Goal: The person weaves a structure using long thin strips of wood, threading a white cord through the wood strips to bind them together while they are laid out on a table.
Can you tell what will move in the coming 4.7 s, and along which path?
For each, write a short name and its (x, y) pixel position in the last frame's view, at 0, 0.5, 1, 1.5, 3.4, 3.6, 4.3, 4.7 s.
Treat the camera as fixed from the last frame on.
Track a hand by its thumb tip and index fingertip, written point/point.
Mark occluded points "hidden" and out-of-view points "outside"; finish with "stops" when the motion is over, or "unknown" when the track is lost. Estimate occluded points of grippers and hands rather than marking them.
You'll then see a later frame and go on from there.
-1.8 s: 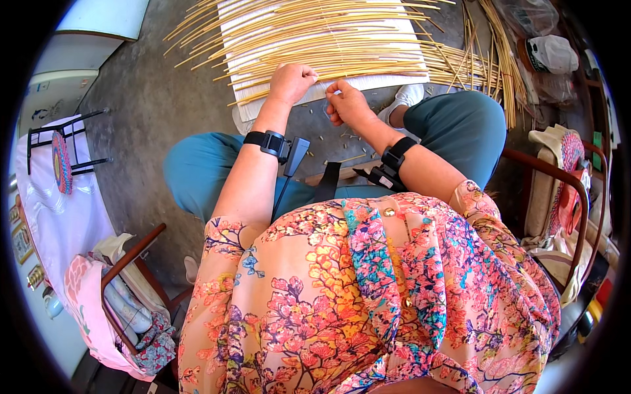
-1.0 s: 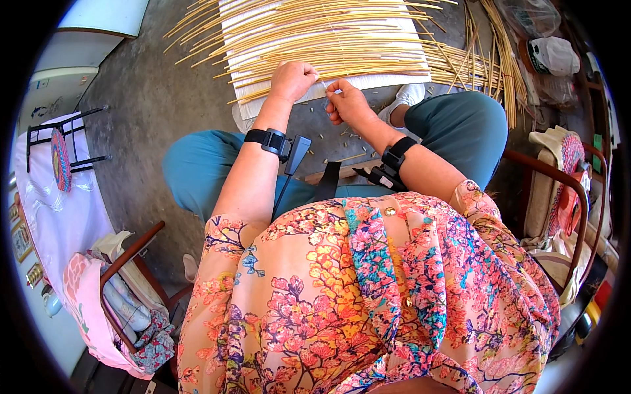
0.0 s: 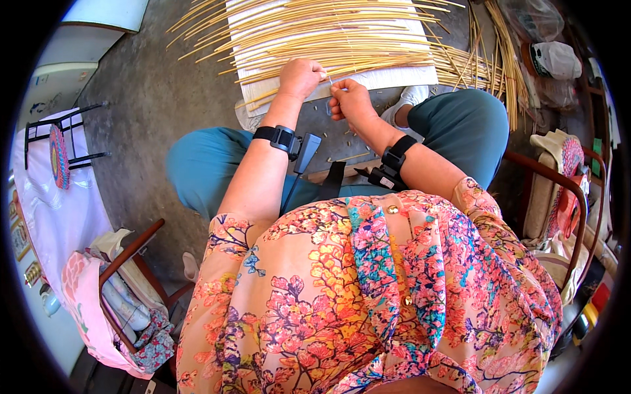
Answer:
white cord: (329, 80) (328, 77) (332, 76) (333, 80) hidden hidden (337, 94) (331, 101)
left hand: (325, 75)/(324, 73) (326, 75)/(324, 70) (332, 72)/(327, 71) (334, 73)/(326, 70) (336, 64)/(325, 73) (337, 70)/(323, 75) (322, 73)/(320, 72) (321, 68)/(321, 68)
right hand: (332, 88)/(331, 90) (331, 79)/(329, 85) (338, 55)/(343, 51) (330, 66)/(334, 63) unknown

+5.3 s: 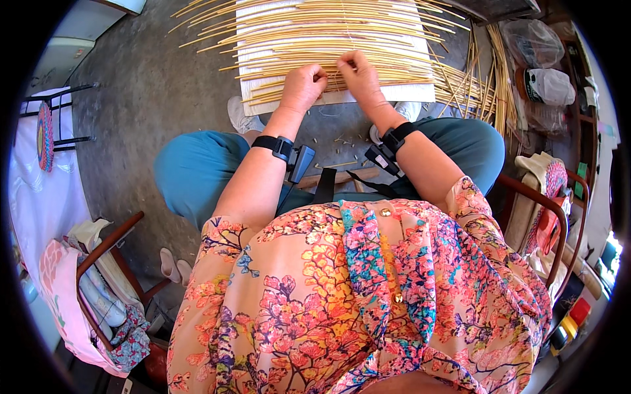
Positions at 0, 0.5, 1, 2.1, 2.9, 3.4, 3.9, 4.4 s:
white cord: (330, 112) (345, 90) (348, 81) (452, 93) (495, 121) (369, 130) (346, 103) (341, 87)
right hand: (343, 62)/(343, 62) (375, 63)/(374, 65) (368, 65)/(366, 67) (536, 130)/(534, 127) (608, 217)/(605, 215) (456, 57)/(449, 52) (352, 87)/(353, 90) (342, 93)/(343, 96)

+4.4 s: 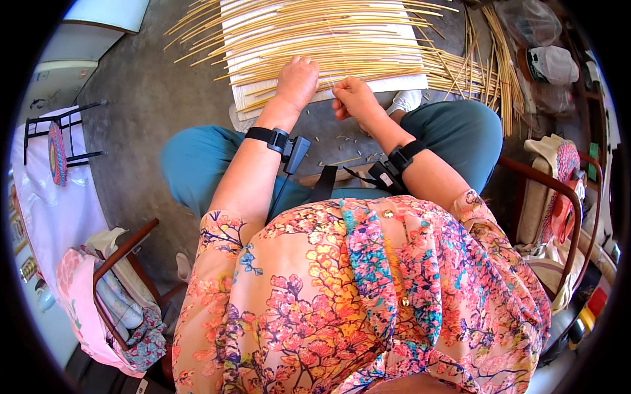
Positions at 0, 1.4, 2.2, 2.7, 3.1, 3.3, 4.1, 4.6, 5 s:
white cord: (331, 84) (321, 79) (324, 78) (324, 78) (324, 79) (323, 78) (325, 75) (326, 74) (343, 70)
mat of thin wood strips: (317, 40) (314, 36) (313, 35) (312, 35) (313, 36) (311, 37) (313, 34) (313, 34) (326, 29)
left hand: (312, 75)/(312, 72) (313, 71)/(310, 73) (317, 71)/(314, 73) (316, 71)/(316, 70) (316, 72)/(315, 71) (316, 71)/(315, 71) (319, 71)/(316, 69) (321, 71)/(320, 68) (336, 71)/(333, 68)
right hand: (333, 89)/(335, 92) (326, 91)/(327, 92) (328, 90)/(327, 91) (329, 89)/(328, 91) (327, 88)/(327, 90) (327, 87)/(327, 89) (326, 81)/(325, 87) (328, 76)/(326, 80) (349, 59)/(353, 56)

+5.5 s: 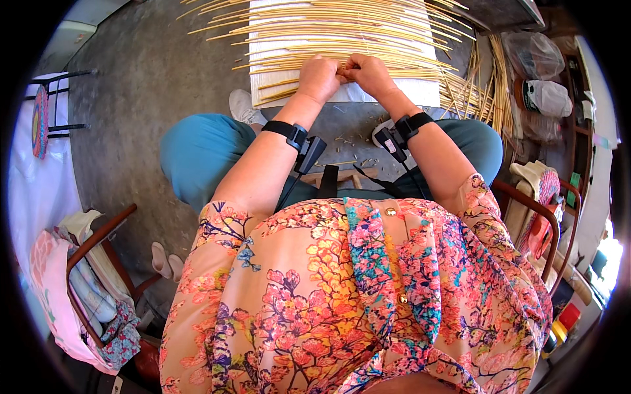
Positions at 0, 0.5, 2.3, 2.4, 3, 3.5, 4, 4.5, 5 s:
white cord: (347, 89) (350, 90) (481, 51) (461, 61) (351, 127) (327, 112) (327, 76) (349, 64) (348, 69)
left hand: (348, 79)/(339, 73) (347, 81)/(345, 74) (321, 72)/(324, 73) (325, 67)/(323, 70) (325, 75)/(320, 78) (324, 69)/(321, 71) (324, 74)/(321, 75) (327, 74)/(325, 72) (333, 77)/(329, 77)

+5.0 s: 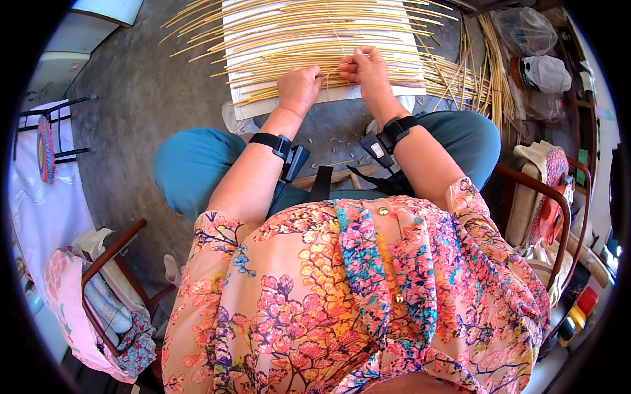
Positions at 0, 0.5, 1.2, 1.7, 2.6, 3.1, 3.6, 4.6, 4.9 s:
white cord: (337, 67) (400, 66) (451, 72) (479, 124) (361, 117) (345, 105) (332, 87) (311, 82) (312, 82)
left hand: (323, 77)/(318, 77) (320, 76)/(316, 77) (318, 76)/(315, 76) (317, 76)/(316, 75) (309, 71)/(309, 68) (313, 74)/(311, 73) (311, 74)/(311, 72) (305, 74)/(302, 74) (307, 74)/(303, 74)
right hand: (358, 48)/(356, 51) (491, 75)/(485, 70) (560, 124)/(555, 122) (606, 218)/(606, 206) (494, 49)/(483, 37) (396, 54)/(392, 54) (337, 88)/(338, 91) (314, 93)/(314, 94) (314, 93)/(314, 95)

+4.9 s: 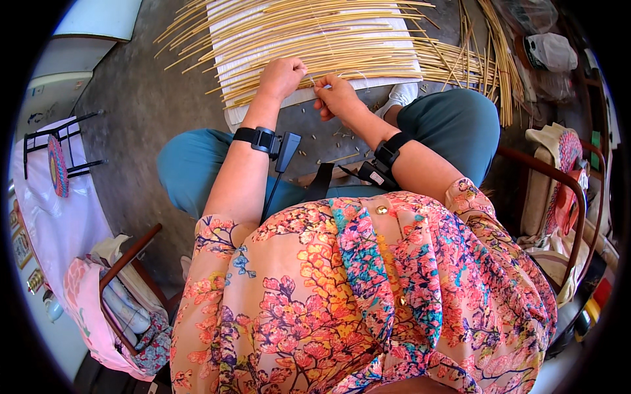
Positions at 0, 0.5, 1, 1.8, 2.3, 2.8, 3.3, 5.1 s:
white cord: (312, 78) (313, 77) (314, 77) (316, 77) (316, 77) (320, 76) (327, 72) hidden
mat of thin wood strips: (302, 38) (303, 39) (303, 39) (305, 39) (305, 39) (307, 38) (312, 34) (313, 30)
left hand: (306, 70)/(303, 70) (307, 70)/(304, 70) (307, 70)/(304, 71) (308, 68)/(308, 70) (310, 70)/(309, 70) (315, 71)/(314, 70) (325, 70)/(322, 68) (320, 66)/(322, 69)
right hand: (315, 89)/(315, 91) (316, 89)/(317, 90) (317, 89)/(317, 90) (318, 89)/(319, 90) (318, 87)/(319, 89) (321, 83)/(321, 85) (334, 67)/(332, 72) unknown

